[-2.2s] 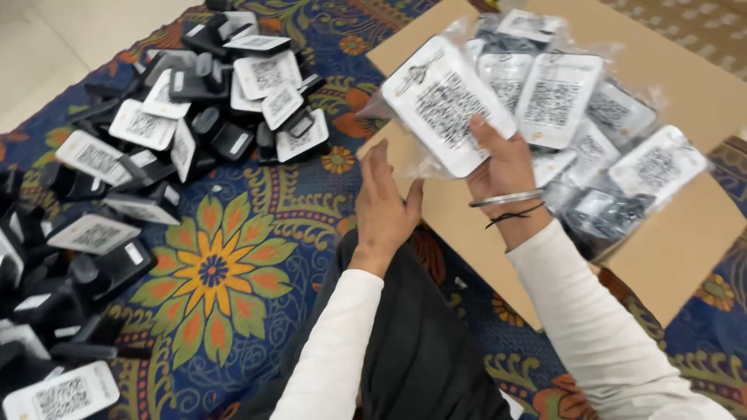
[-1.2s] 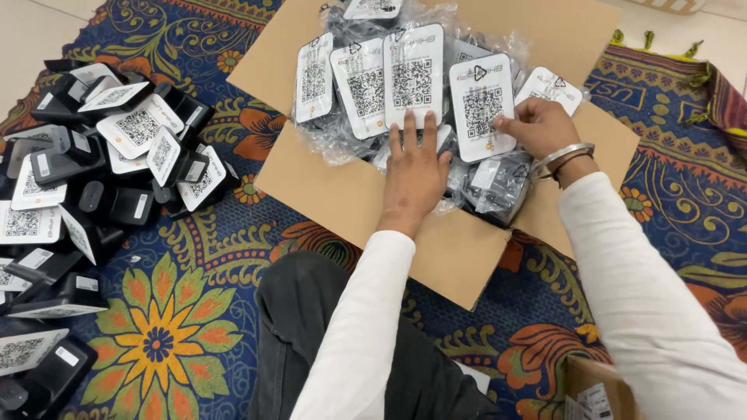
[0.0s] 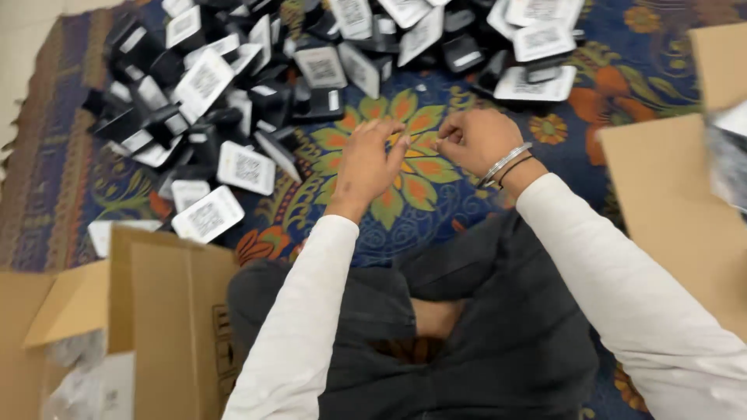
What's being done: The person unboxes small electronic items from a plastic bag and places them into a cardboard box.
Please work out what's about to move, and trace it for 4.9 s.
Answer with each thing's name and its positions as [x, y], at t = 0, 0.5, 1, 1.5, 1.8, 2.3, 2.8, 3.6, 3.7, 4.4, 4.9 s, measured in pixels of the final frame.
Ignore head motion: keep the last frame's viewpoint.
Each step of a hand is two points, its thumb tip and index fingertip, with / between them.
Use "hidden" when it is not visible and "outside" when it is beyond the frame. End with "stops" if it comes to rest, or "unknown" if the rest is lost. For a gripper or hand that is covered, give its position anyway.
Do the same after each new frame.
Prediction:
clear plastic bag: hidden hidden [77, 410] [10, 414] [38, 294] [283, 142] [387, 203] [361, 186] [364, 189] [373, 185] [367, 196]
left hand: [406, 142]/[400, 129] [47, 287]/[47, 297] [108, 417]/[76, 405] [19, 408]/[5, 402] outside [217, 164]/[228, 161] [359, 234]/[357, 191] [344, 206]/[330, 189] [362, 209]/[336, 179] [339, 204]/[337, 200] [357, 211]/[349, 203]
right hand: [437, 148]/[447, 141] [131, 275]/[141, 264] outside/[51, 405] [28, 388]/[20, 377] [73, 217]/[74, 225] [348, 106]/[339, 120] [420, 165]/[410, 160] [392, 183]/[390, 181] [396, 179]/[394, 178] [392, 183]/[390, 174] [385, 180]/[380, 175]

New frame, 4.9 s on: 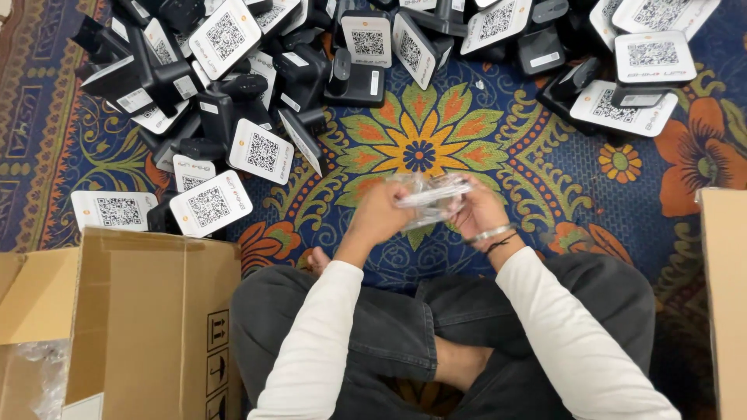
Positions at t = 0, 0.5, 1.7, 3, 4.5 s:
black device with white QR plate: [301, 140] [301, 140] [400, 150] [391, 201] [410, 187]
clear plastic bag: [431, 197] [417, 182] [323, 191] [400, 194] [422, 208]
left hand: [414, 212]/[406, 201] [388, 188]/[388, 156] [320, 162]/[303, 159] [440, 226]/[446, 212] [399, 194]/[409, 197]
right hand: [457, 184]/[453, 176] [430, 187]/[441, 178] [438, 162]/[430, 151] [430, 232]/[425, 221] [470, 226]/[482, 229]

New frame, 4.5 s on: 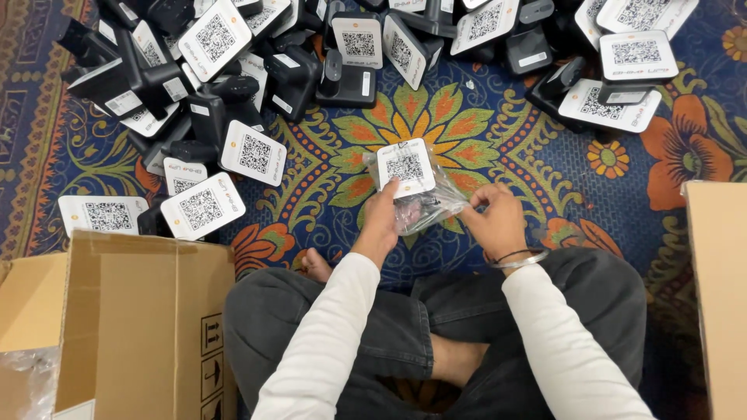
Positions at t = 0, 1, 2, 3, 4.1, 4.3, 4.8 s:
black device with white QR plate: [406, 169] [416, 168] [429, 179] [432, 182] [429, 186] stops
clear plastic bag: [418, 190] [427, 188] [432, 182] [438, 186] [429, 192] stops
left hand: [396, 178]/[405, 182] [410, 198]/[401, 218] [391, 175]/[389, 175] [391, 144]/[390, 166] [405, 194]/[391, 158] [406, 192]/[406, 170] [405, 194]/[400, 163]
right hand: [464, 205]/[475, 207] [481, 195]/[486, 191] [477, 191]/[472, 190] [509, 156]/[457, 188] [452, 202]/[454, 173] [453, 200]/[453, 181] [443, 221]/[469, 164]

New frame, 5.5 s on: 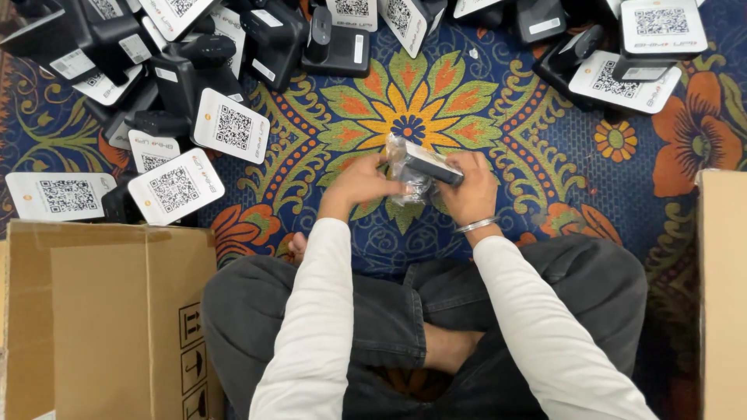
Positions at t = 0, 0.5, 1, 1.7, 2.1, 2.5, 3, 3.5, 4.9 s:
black device with white QR plate: [427, 167] [413, 171] [437, 164] outside outside outside outside outside hidden
clear plastic bag: [418, 171] [413, 167] [432, 156] outside outside outside outside outside hidden
left hand: [403, 193]/[387, 157] [403, 144]/[420, 153] [437, 166]/[428, 144] outside outside outside outside outside [666, 223]/[652, 188]
right hand: [441, 178]/[448, 161] [432, 194]/[423, 171] [461, 171]/[445, 161] outside outside outside outside outside [705, 226]/[732, 216]

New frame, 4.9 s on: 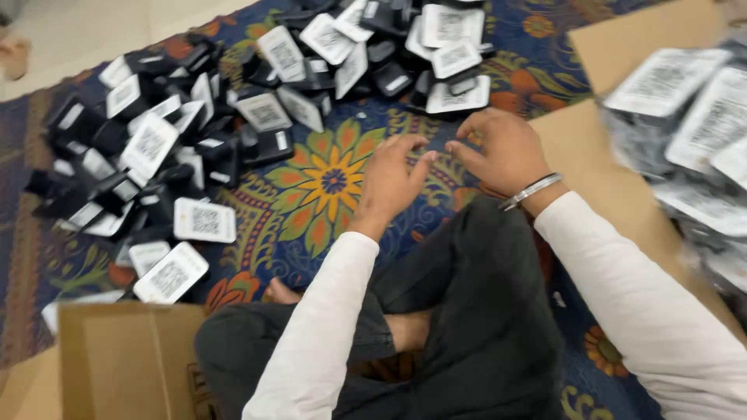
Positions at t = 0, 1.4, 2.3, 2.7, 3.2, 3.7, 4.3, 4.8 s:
clear plastic bag: hidden outside [289, 197] [345, 199] [333, 215] [328, 200] [319, 204] [285, 204]
left hand: [433, 155]/[423, 141] outside [252, 232]/[202, 223] [295, 206]/[301, 201] [249, 218]/[242, 221] [348, 230]/[348, 221] [310, 236]/[306, 226] [295, 222]/[295, 217]
right hand: [451, 148]/[465, 139] outside [321, 188]/[320, 185] [393, 191]/[393, 198] [384, 197]/[386, 200] [368, 225]/[367, 223] [356, 233]/[357, 227] [302, 203]/[304, 203]

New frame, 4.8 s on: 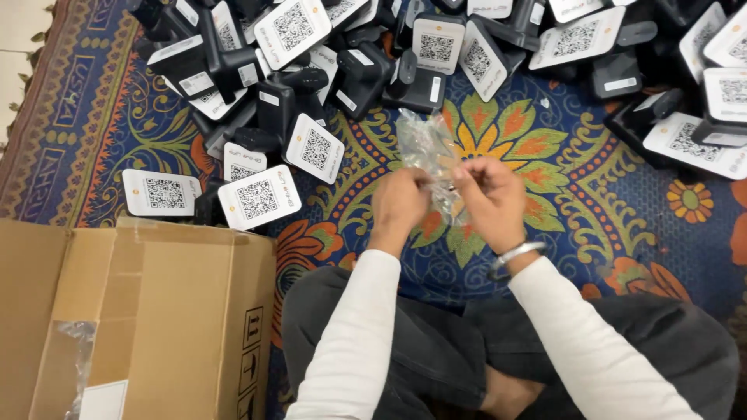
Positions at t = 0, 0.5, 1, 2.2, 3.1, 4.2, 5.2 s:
clear plastic bag: [430, 161] [445, 174] [421, 176] [444, 210] [422, 215] [396, 230] [483, 236]
black device with white QR plate: [314, 148] [323, 160] [317, 181] [550, 216] [532, 241] [477, 265] [495, 238]
left hand: [427, 186]/[428, 178] [435, 216]/[430, 212] [419, 227]/[408, 225] [451, 252]/[468, 241] [456, 252]/[453, 240] [454, 217]/[453, 221] [539, 298]/[539, 290]
right hand: [459, 173]/[460, 173] [335, 185]/[345, 133] [330, 188]/[338, 166] [547, 230]/[548, 229] [533, 254]/[569, 228] [496, 283]/[484, 264] [497, 258]/[485, 247]

